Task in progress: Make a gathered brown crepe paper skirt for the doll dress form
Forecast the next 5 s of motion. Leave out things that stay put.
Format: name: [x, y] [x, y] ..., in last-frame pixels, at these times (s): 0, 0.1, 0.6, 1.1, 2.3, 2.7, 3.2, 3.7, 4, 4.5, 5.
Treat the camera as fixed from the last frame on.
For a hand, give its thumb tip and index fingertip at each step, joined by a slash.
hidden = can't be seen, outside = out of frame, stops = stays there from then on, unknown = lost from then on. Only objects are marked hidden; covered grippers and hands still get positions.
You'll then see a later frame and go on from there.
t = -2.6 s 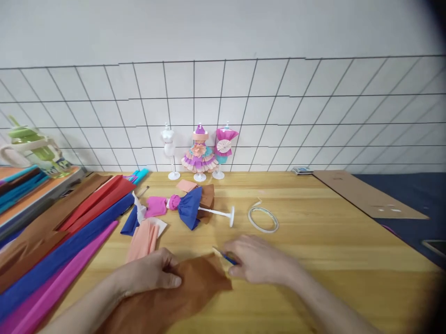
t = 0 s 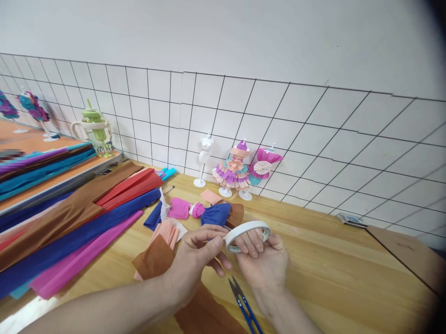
white double-sided tape roll: [247, 236] [247, 235] [246, 243] [231, 234] [226, 232] [222, 231] [223, 233] [226, 231] [218, 209] [171, 160] [181, 169]
cut strip of white tape: hidden hidden hidden hidden hidden hidden hidden [259, 231] [256, 219] [225, 216] [199, 226]
left hand: [225, 239]/[231, 245] [225, 238]/[231, 242] [231, 252]/[236, 263] [228, 248]/[229, 258] [220, 240]/[216, 254] [219, 239]/[214, 256] [223, 243]/[218, 260] [218, 241]/[215, 252] [194, 211]/[198, 223] [153, 164]/[156, 169] [167, 167]/[171, 174]
right hand: [261, 234]/[267, 242] [261, 232]/[266, 241] [252, 222]/[255, 240] [250, 262]/[234, 244] [243, 253]/[238, 239] [243, 247]/[238, 249] [245, 250]/[245, 258] [271, 232]/[272, 235] [285, 221]/[291, 226] [261, 248]/[267, 261] [257, 305]/[260, 305]

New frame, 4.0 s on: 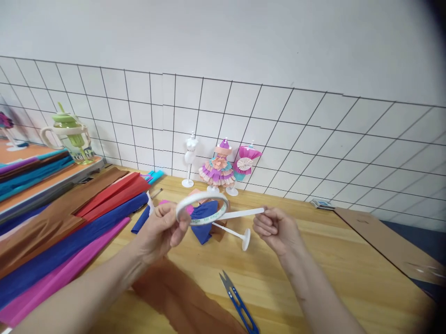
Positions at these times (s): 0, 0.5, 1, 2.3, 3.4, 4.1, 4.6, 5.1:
blue thread snips: [239, 303] [239, 303] [239, 303] [205, 232] [273, 288] [250, 293] stops
white double-sided tape roll: [202, 208] [153, 163] [163, 172] [185, 205] [192, 205] [213, 230] [217, 262] [206, 265]
cut strip of white tape: [242, 213] [211, 215] [182, 227] [194, 245] [221, 269] stops
left hand: [177, 212]/[183, 223] [136, 169]/[138, 174] [150, 171]/[154, 177] [185, 202]/[190, 213] [187, 201]/[191, 212] [208, 234]/[211, 245] [212, 255]/[218, 251] [175, 286]/[202, 249]
right hand: [264, 212]/[270, 216] [244, 240]/[250, 250] [246, 294]/[248, 293] [202, 228]/[206, 241] [264, 283]/[259, 283] [259, 285]/[249, 265] [245, 260]/[236, 270] [234, 270]/[224, 272]

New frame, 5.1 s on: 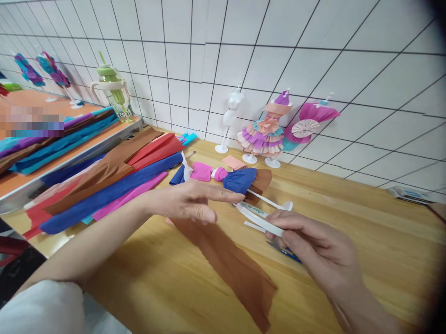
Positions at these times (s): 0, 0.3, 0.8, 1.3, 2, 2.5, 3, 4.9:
brown crepe paper strip: [226, 258] [226, 258] [222, 254] [216, 256] [235, 294] [235, 294] [261, 288] [305, 242]
white double-sided tape roll: [259, 218] [258, 223] [225, 216] [233, 220] [221, 223] stops
left hand: [224, 229]/[247, 205] [182, 182]/[182, 175] [183, 200]/[181, 203] [179, 209]/[176, 212] [175, 250]/[172, 249] [195, 254]/[188, 251] [212, 229]/[208, 225] [205, 191]/[206, 185]
right hand: [283, 231]/[269, 230] [285, 232]/[272, 232] [234, 223]/[226, 224] [237, 230]/[231, 232] [240, 237]/[225, 236] [232, 243]/[219, 237] [227, 242]/[230, 244] outside/[445, 323]

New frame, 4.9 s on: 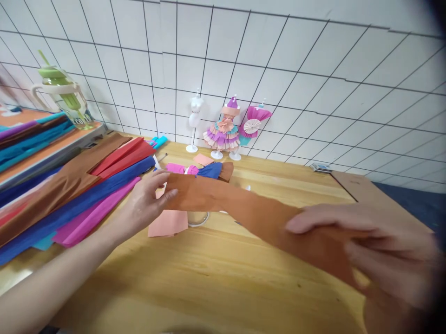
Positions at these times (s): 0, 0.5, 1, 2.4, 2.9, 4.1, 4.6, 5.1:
brown crepe paper strip: [254, 212] [294, 287] [288, 286] [267, 269] [265, 263] [272, 263] [258, 269] [247, 259]
white double-sided tape roll: [197, 218] [197, 218] [197, 218] [205, 223] [207, 214] [207, 214] [201, 218] [180, 189]
folded peach crepe paper: [169, 223] [168, 200] [152, 196] [148, 200] stops
left hand: [176, 187]/[178, 183] [187, 240]/[184, 239] [161, 215]/[152, 223] [190, 200]/[189, 198] [197, 219]/[195, 223] [191, 218]/[188, 216] [193, 225]/[187, 230] [175, 198]/[169, 203]

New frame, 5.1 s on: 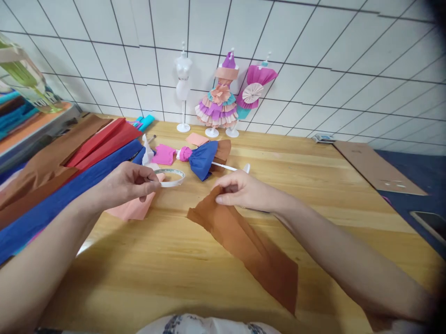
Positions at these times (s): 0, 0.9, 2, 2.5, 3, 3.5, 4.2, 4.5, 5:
brown crepe paper strip: [247, 246] [238, 234] [217, 218] [217, 218] [210, 223] [208, 215] [207, 219] stops
white double-sided tape roll: [169, 177] [188, 184] [196, 190] [196, 191] [194, 189] [191, 185] [189, 185] [192, 187] [193, 188]
left hand: [163, 188]/[157, 194] [189, 188]/[182, 199] [198, 204]/[202, 208] [201, 207]/[202, 212] [197, 202]/[195, 213] [193, 197]/[194, 208] [192, 197]/[191, 208] [195, 200]/[192, 210] [197, 200]/[193, 211]
right hand: [215, 202]/[212, 205] [207, 208]/[207, 204] [208, 205]/[211, 215] [208, 203]/[208, 214] [206, 206]/[204, 211] [205, 204]/[203, 211] [206, 203]/[203, 211] [205, 205]/[202, 213] [207, 201]/[208, 207]

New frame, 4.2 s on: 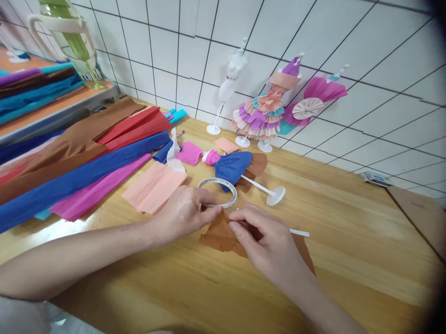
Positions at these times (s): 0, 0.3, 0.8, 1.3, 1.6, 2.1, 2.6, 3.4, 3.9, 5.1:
brown crepe paper strip: [233, 239] [234, 243] [234, 241] [234, 241] [233, 240] [235, 241] [258, 236] [248, 238] [247, 235] [229, 236]
white double-sided tape roll: [217, 193] [219, 196] [221, 198] [221, 198] [221, 198] [224, 198] [220, 192] [229, 197] [227, 196] [217, 191]
left hand: [218, 207]/[213, 219] [221, 212]/[213, 222] [224, 213]/[216, 224] [222, 215]/[214, 225] [220, 212]/[214, 223] [220, 215]/[220, 224] [217, 209]/[216, 220] [222, 217]/[224, 229] [221, 219]/[232, 226] [216, 209]/[214, 220]
right hand: [235, 221]/[229, 229] [235, 223]/[229, 231] [235, 217]/[236, 226] [235, 219]/[240, 228] [235, 220]/[235, 227] [236, 219]/[238, 229] [236, 243]/[232, 255] [247, 221]/[245, 230] [243, 218]/[245, 230] [238, 225]/[234, 232]

